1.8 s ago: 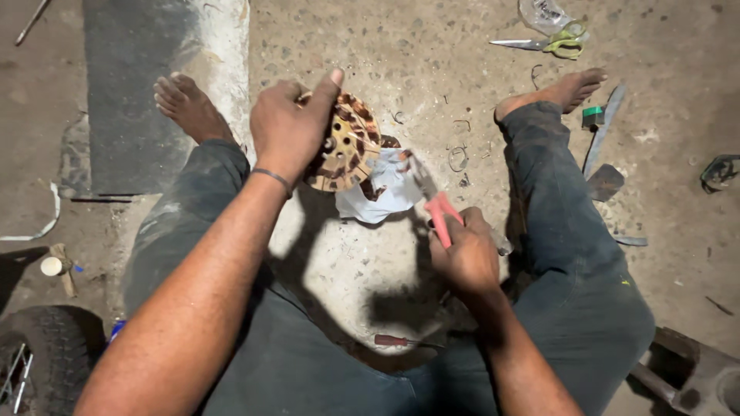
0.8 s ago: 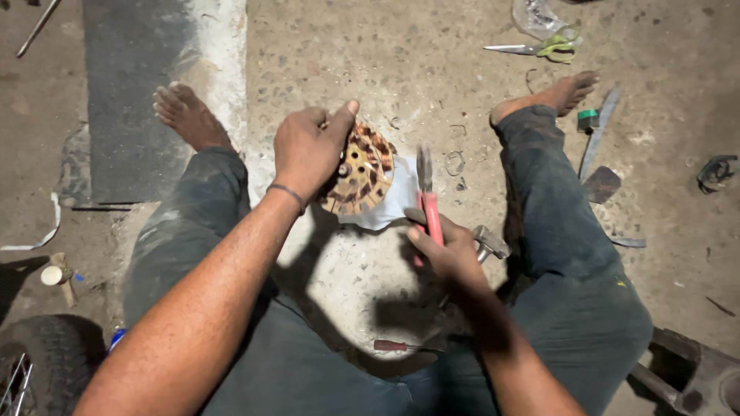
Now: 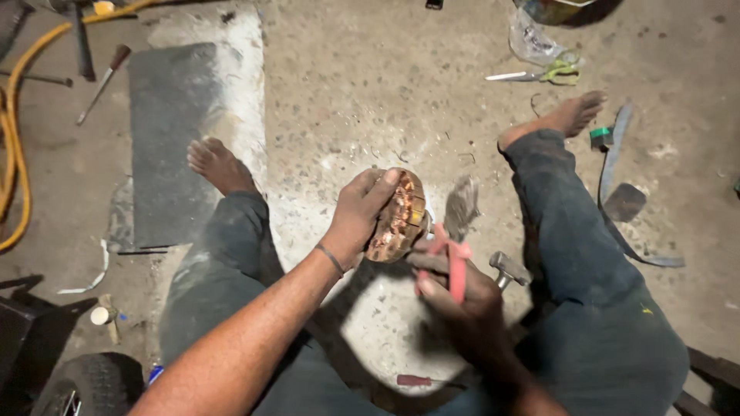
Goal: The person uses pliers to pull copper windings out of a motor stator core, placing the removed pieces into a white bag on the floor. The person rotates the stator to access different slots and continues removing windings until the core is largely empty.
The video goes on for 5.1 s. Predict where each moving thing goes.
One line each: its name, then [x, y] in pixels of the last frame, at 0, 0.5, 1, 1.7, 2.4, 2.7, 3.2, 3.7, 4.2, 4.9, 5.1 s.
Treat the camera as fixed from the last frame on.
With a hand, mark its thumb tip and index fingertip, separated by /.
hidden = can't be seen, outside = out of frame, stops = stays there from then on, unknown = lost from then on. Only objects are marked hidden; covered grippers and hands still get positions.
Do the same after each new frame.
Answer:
round motor stator with copper windings: [395, 215] [366, 206] [366, 196] [382, 180] [375, 179] [363, 177] [360, 190] [372, 190] [383, 194] [362, 185] [364, 191]
red-handled pliers: [453, 244] [417, 262] [424, 257] [437, 245] [418, 259] [427, 246] [432, 254] [413, 257] [428, 259] [453, 234] [447, 240]
copper winding piece: hidden hidden hidden hidden [419, 194] [398, 197] [406, 203] [420, 202] [420, 202] hidden hidden
copper winding piece: hidden hidden hidden hidden hidden hidden hidden hidden hidden [420, 207] [399, 223]
left hand: [389, 174]/[399, 182] [371, 164]/[379, 167] [379, 174]/[358, 160] [398, 131]/[369, 150] [335, 111]/[344, 155] [341, 115]/[316, 158] [329, 122]/[337, 165] [351, 135]/[347, 170] [381, 154]/[370, 170] [365, 137]/[333, 161] [365, 140]/[337, 161]
right hand: [427, 285]/[420, 263] [416, 298]/[411, 271] [424, 281]/[426, 264] [437, 276]/[444, 262] [411, 313]/[404, 305] [421, 275]/[428, 259] [416, 285]/[416, 266] [408, 302]/[395, 273] [413, 306]/[408, 283] [463, 270]/[466, 246] [456, 283]/[458, 248]

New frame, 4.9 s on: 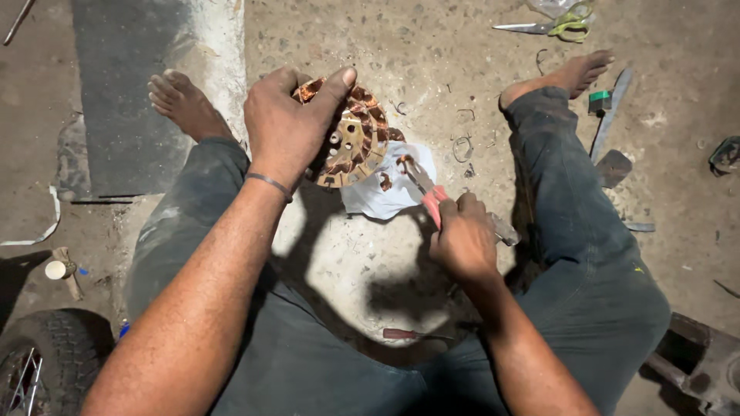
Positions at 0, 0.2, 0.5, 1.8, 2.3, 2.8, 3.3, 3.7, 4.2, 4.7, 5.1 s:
round motor stator with copper windings: [343, 135] [345, 142] [340, 144] [329, 152] [334, 145] [294, 114] [316, 132] [355, 172] [397, 193] [351, 152] [351, 156]
red-handled pliers: [431, 195] [425, 201] [421, 206] [383, 214] [389, 211] [416, 206] [419, 204] [410, 187] [440, 190] [392, 224] [391, 224]
copper winding piece: [405, 163] [382, 180] [382, 180] hidden hidden hidden hidden hidden hidden hidden hidden
left hand: [349, 79]/[311, 107] [349, 84]/[315, 108] [328, 81]/[304, 121] [311, 84]/[341, 116] [319, 84]/[316, 115] [259, 37]/[248, 96] [284, 59]/[278, 110] [353, 113]/[340, 147] [400, 157]/[395, 159] [340, 111]/[360, 132] [341, 115]/[358, 127]
right hand: [439, 231]/[444, 208] [432, 244]/[435, 210] [431, 249]/[428, 216] [387, 249]/[372, 228] [387, 235]/[394, 236] [421, 239]/[421, 219] [421, 242]/[419, 215] [396, 220]/[389, 208] [403, 217]/[408, 207] [383, 258]/[379, 244] [384, 257]/[382, 243]

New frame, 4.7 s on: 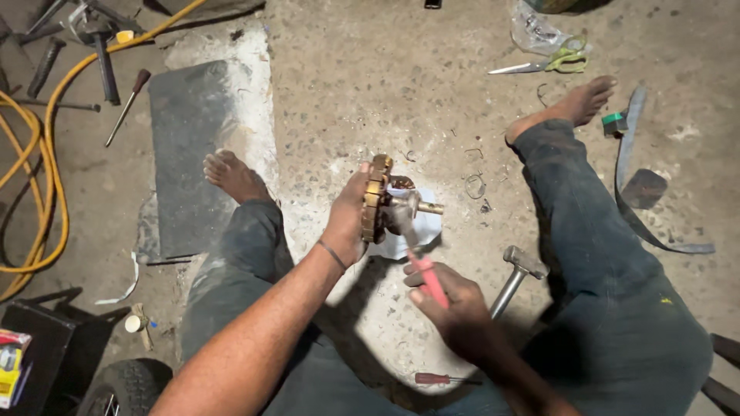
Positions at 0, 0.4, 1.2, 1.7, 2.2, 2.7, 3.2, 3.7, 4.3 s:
round motor stator with copper windings: [378, 199] [377, 202] [349, 171] [363, 184] [374, 200] [371, 192] [372, 182] [384, 199] [349, 166]
red-handled pliers: [421, 262] [420, 262] [431, 244] [432, 243] [431, 254] [430, 257] [434, 230] [407, 292] [446, 239]
left hand: [365, 164]/[384, 180] [365, 167]/[382, 176] [329, 140]/[338, 144] [354, 154]/[354, 146] [379, 172]/[378, 161] [364, 155]/[360, 136] [379, 159]/[341, 164] [376, 169]/[366, 157] [332, 132]/[331, 140]
right hand: [415, 296]/[411, 283] [415, 296]/[414, 281] [429, 275]/[437, 280] [436, 278]/[429, 265] [428, 285]/[428, 262] [425, 288]/[424, 258] [443, 252]/[449, 227] [419, 337]/[397, 328] [458, 277]/[458, 257]

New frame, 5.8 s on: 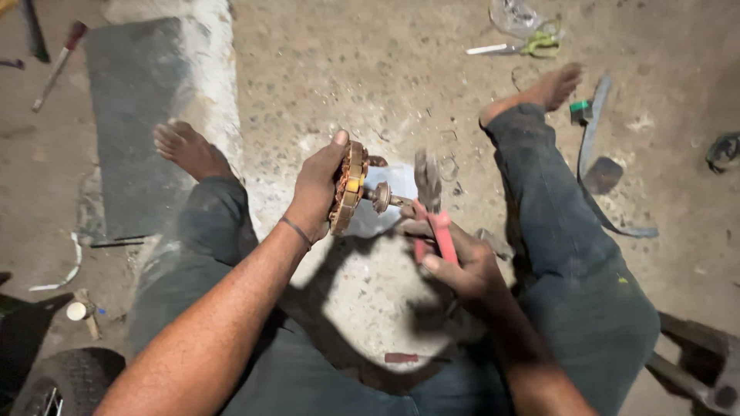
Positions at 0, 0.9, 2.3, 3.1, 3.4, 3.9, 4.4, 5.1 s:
round motor stator with copper windings: [350, 187] [349, 190] [344, 137] [334, 144] [381, 189] [372, 198] [334, 174] [343, 182]
red-handled pliers: [432, 217] [405, 241] [394, 240] [437, 210] [437, 185] [427, 207] [390, 232] [399, 244]
left hand: [340, 137]/[362, 156] [363, 143]/[357, 168] [328, 102]/[317, 96] [324, 108]/[317, 114] [380, 155]/[369, 159] [371, 150]/[378, 172] [326, 142]/[348, 136] [367, 176]/[355, 145]
right hand: [431, 265]/[416, 223] [407, 272]/[414, 247] [394, 280]/[387, 267] [444, 244]/[440, 221] [435, 219]/[422, 203] [421, 258]/[405, 228] [401, 277]/[383, 249] [403, 279]/[399, 253]

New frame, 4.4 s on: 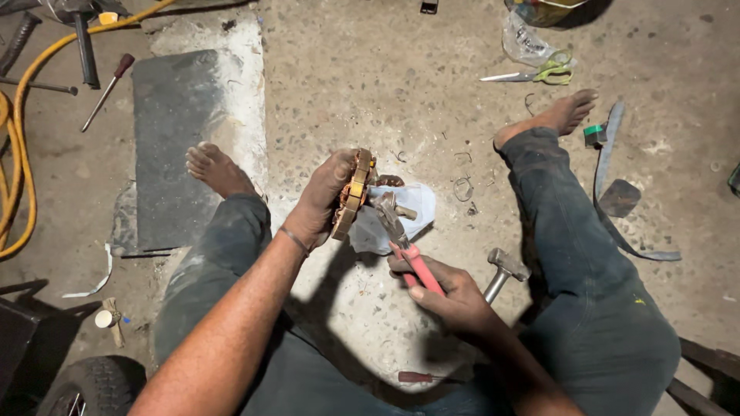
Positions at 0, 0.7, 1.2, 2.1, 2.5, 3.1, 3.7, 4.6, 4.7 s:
round motor stator with copper windings: [354, 194] [362, 202] [375, 182] [335, 143] [355, 156] [401, 209] [368, 191] stops
red-handled pliers: [406, 251] [414, 262] [436, 242] [447, 226] [444, 232] [443, 221] [416, 247] [420, 250] [416, 264]
left hand: [347, 164]/[367, 158] [385, 197]/[374, 167] [390, 174]/[358, 160] [325, 130]/[312, 114] [357, 143]/[336, 128] [400, 170]/[409, 187] [360, 162]/[383, 162] [368, 142]/[337, 168] [368, 137]/[347, 161]
right hand: [417, 295]/[400, 267] [418, 298]/[415, 271] [437, 269]/[448, 254] [457, 264]/[460, 240] [463, 270]/[458, 243] [423, 264]/[418, 228] [423, 285]/[414, 250] [424, 277]/[431, 258] [411, 301]/[412, 293]

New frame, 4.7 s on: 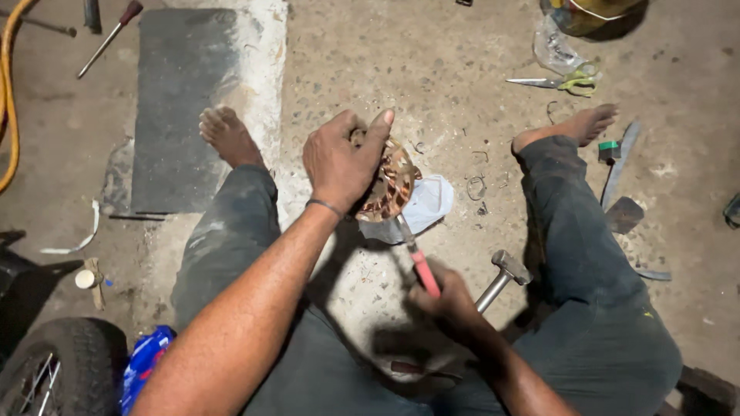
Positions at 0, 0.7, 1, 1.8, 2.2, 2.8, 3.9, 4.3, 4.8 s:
round motor stator with copper windings: [383, 179] [365, 179] [369, 177] [346, 189] [351, 215] [360, 203] [374, 136] [364, 138] [393, 173]
red-handled pliers: [416, 257] [473, 209] [443, 222] [422, 255] [413, 264] [411, 272] [433, 242] [437, 229] [457, 200]
copper winding piece: hidden [451, 165] [412, 197] hidden hidden hidden hidden hidden hidden
left hand: [391, 121]/[364, 143] [372, 113]/[338, 148] [370, 108]/[339, 146] [357, 111]/[351, 143] [395, 155]/[374, 188] [389, 134]/[368, 166] [364, 95]/[349, 104] [353, 97]/[339, 113] [389, 134]/[374, 144]
right hand: [407, 293]/[408, 285] [474, 245]/[493, 226] [456, 261]/[457, 242] [430, 297]/[418, 262] [424, 304]/[407, 272] [404, 297]/[411, 291] [439, 279]/[443, 254] [447, 265]/[451, 245] [441, 247]/[439, 215]

